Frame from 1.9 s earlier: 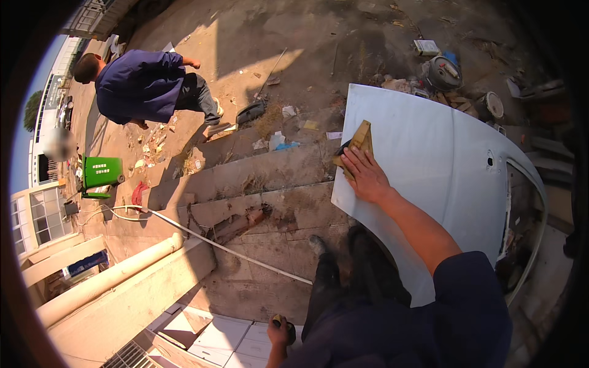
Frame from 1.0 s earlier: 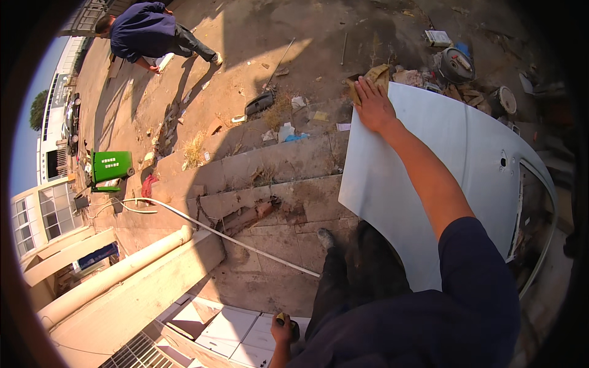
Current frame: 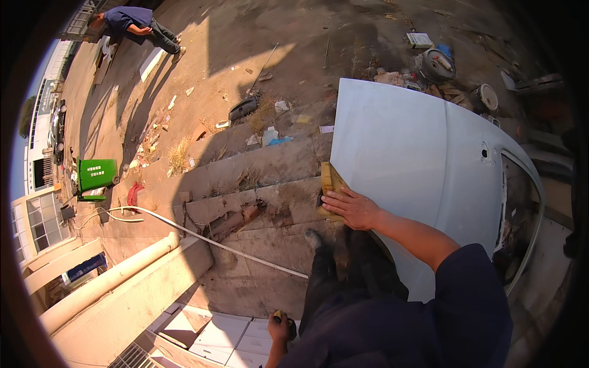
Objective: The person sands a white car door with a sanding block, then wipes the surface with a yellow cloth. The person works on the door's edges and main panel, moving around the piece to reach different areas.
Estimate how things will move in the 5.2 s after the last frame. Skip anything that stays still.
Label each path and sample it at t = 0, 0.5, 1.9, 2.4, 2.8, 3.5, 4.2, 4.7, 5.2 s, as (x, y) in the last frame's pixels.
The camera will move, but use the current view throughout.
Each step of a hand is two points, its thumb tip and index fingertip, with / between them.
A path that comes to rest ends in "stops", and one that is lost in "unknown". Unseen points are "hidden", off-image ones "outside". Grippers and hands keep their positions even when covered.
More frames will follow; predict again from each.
folded black and tan sandpaper: (330, 190) (369, 159) (429, 252) (410, 242) (398, 227) (347, 207) (318, 277) (317, 322) (358, 344)
yellow cloth and black sanding block bundle: (286, 326) (283, 325) (269, 304) (280, 310) (289, 319) (230, 312) (247, 285) (284, 317) (331, 341)
left hand: (285, 313)/(277, 310) (283, 311)/(274, 310) (265, 293)/(259, 290) (273, 303)/(268, 299) (283, 313)/(278, 310) (221, 302)/(218, 299) (256, 281)/(264, 264) (302, 320)/(313, 305) (344, 342)/(348, 336)
right hand: (339, 219)/(325, 201) (361, 189)/(359, 164) (410, 252)/(417, 241) (404, 242)/(407, 246) (392, 232)/(394, 232) (347, 209)/(354, 204) (325, 287)/(314, 283) (316, 329)/(307, 321) (359, 350)/(361, 340)

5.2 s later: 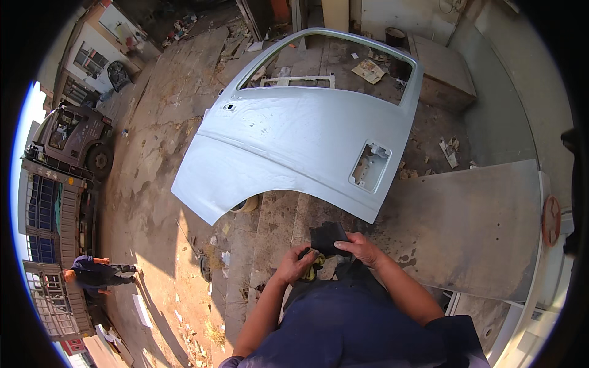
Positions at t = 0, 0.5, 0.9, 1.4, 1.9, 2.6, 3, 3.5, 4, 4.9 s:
folded black and tan sandpaper: (329, 239) (308, 207) (179, 78) (162, 85) (158, 60) (234, 206) (240, 223) (257, 233) (294, 234) (363, 237)
yellow cloth and black sanding block bundle: (311, 266) (268, 291) (287, 345) hidden hidden (261, 334) (271, 338) (266, 344) (254, 340) (280, 345)
left hand: (316, 253)/(319, 248) (262, 276)/(263, 272) (271, 335)/(276, 338) (256, 322)/(262, 321) (242, 311)/(246, 308) (246, 331)/(251, 331) (255, 332)/(259, 335) (251, 336)/(256, 338) (240, 332)/(246, 333) (269, 334)/(271, 333)
right hand: (336, 240)/(331, 236) (306, 201)/(303, 202) (170, 66)/(175, 69) (153, 76)/(158, 79) (154, 50)/(158, 52) (228, 201)/(230, 204) (234, 219)/(237, 221) (250, 227)/(254, 230) (286, 232)/(290, 233) (354, 234)/(356, 234)

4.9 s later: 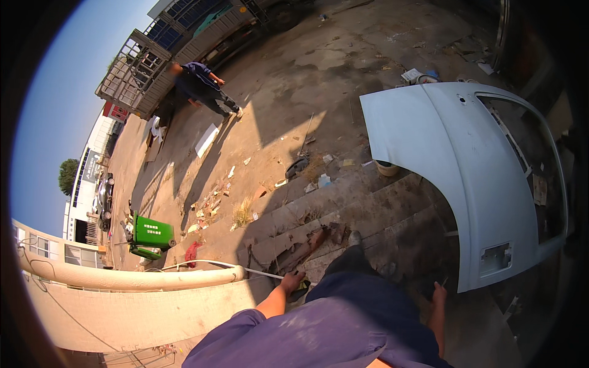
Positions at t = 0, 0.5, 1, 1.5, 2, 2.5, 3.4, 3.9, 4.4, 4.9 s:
folded black and tan sandpaper: (434, 289) (422, 319) (434, 302) (445, 284) (428, 233) (368, 231) (320, 226) (305, 196) (301, 173) (299, 152)
yellow cloth and black sanding block bundle: (299, 289) (313, 263) (326, 252) (303, 294) (312, 272) (351, 250) (308, 245) (295, 223) (294, 190) (289, 167)
left hand: (304, 274)/(303, 273) (326, 250)/(322, 248) (337, 242)/(334, 242) (306, 280)/(303, 281) (316, 255)/(314, 250) (359, 236)/(360, 222) (310, 227)/(315, 222) (294, 207)/(297, 204) (292, 179)/(295, 177) (287, 153)/(291, 155)
right hand: (434, 281)/(433, 281) (427, 318)/(423, 321) (422, 320)/(418, 322) (439, 278)/(438, 281) (419, 245)/(427, 247) (373, 244)/(374, 238) (326, 228)/(327, 225) (310, 191)/(310, 189) (305, 168)/(298, 161) (304, 146)/(305, 143)

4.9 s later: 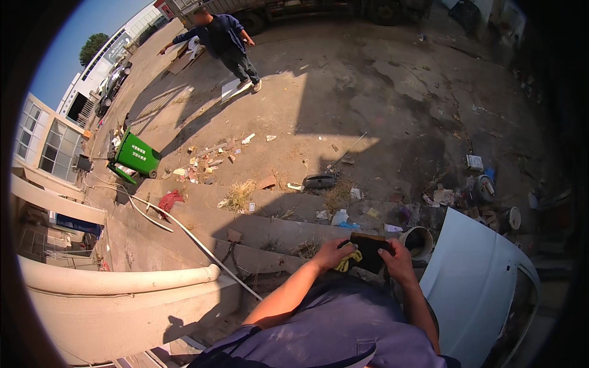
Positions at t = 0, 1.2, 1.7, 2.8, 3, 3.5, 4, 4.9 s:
folded black and tan sandpaper: (369, 251) (457, 205) (484, 235) (490, 248) (501, 254) (521, 274) (517, 263) (527, 274)
yellow cloth and black sanding block bundle: (347, 259) (342, 188) (344, 163) (464, 158) (468, 164) (483, 166) (478, 165) (493, 173)
left hand: (356, 245)/(354, 240) (343, 170)/(348, 177) (351, 153)/(354, 161) (473, 160)/(468, 165) (476, 168)/(471, 172) (488, 168)/(485, 170) (483, 167)/(481, 170) (498, 178)/(495, 179)
right hand: (379, 250)/(381, 245) (462, 205)/(464, 200) (485, 237)/(487, 237) (484, 236)/(496, 243) (497, 244)/(507, 249) (517, 269)/(522, 273) (512, 259)/(520, 261) (524, 266)/(530, 270)

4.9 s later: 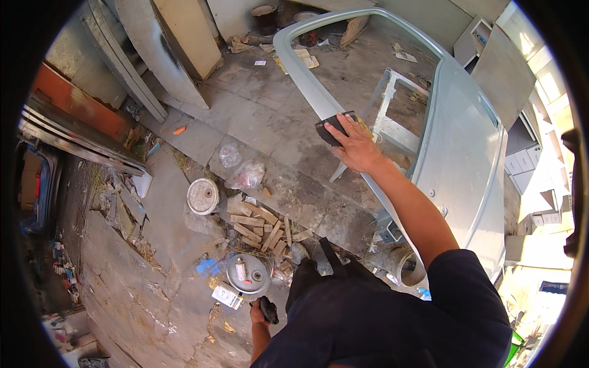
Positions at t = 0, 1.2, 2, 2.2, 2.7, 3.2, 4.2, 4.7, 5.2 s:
folded black and tan sandpaper: (341, 129) (340, 147) (367, 173) (394, 201) (354, 145) (328, 124) (374, 191) (395, 207) (423, 164)
yellow cloth and black sanding block bundle: (268, 310) (214, 269) (196, 175) (198, 141) (200, 115) (191, 122) (194, 113) (194, 120) (182, 134)
left hand: (257, 298)/(263, 297) (209, 252)/(215, 255) (207, 159)/(206, 164) (208, 130)/(210, 134) (212, 106)/(212, 110) (203, 117)/(205, 117) (208, 107)/(208, 109) (207, 113)/(207, 115) (197, 125)/(197, 125)
right hand: (337, 152)/(328, 127) (332, 170)/(321, 139) (358, 185)/(369, 169) (378, 203)/(394, 195) (347, 151)/(359, 150) (311, 131)/(337, 123) (352, 179)/(379, 187) (377, 197)/(399, 200) (410, 167)/(425, 160)

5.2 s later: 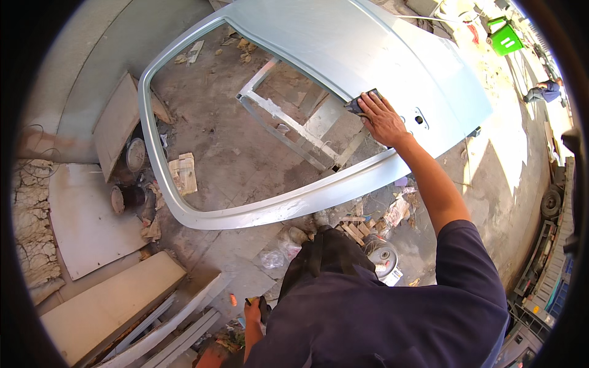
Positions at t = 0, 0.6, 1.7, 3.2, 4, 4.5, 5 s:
folded black and tan sandpaper: (364, 103) (363, 106) (369, 168) (281, 211) (207, 216) (197, 213) (182, 194)
yellow cloth and black sanding block bundle: (263, 310) (271, 308) (247, 304) (278, 327) (278, 331) (245, 326) (191, 315)
left hand: (256, 297)/(253, 295) (264, 296)/(262, 293) (242, 293)/(242, 292) (267, 319)/(268, 318) (267, 324)/(270, 323) (236, 317)/(239, 317) (186, 307)/(188, 306)
right hand: (363, 119)/(360, 99) (364, 121)/(356, 104) (363, 180)/(368, 161) (292, 227)/(266, 213) (219, 225)/(200, 211) (203, 224)/(188, 205) (184, 209)/(175, 186)

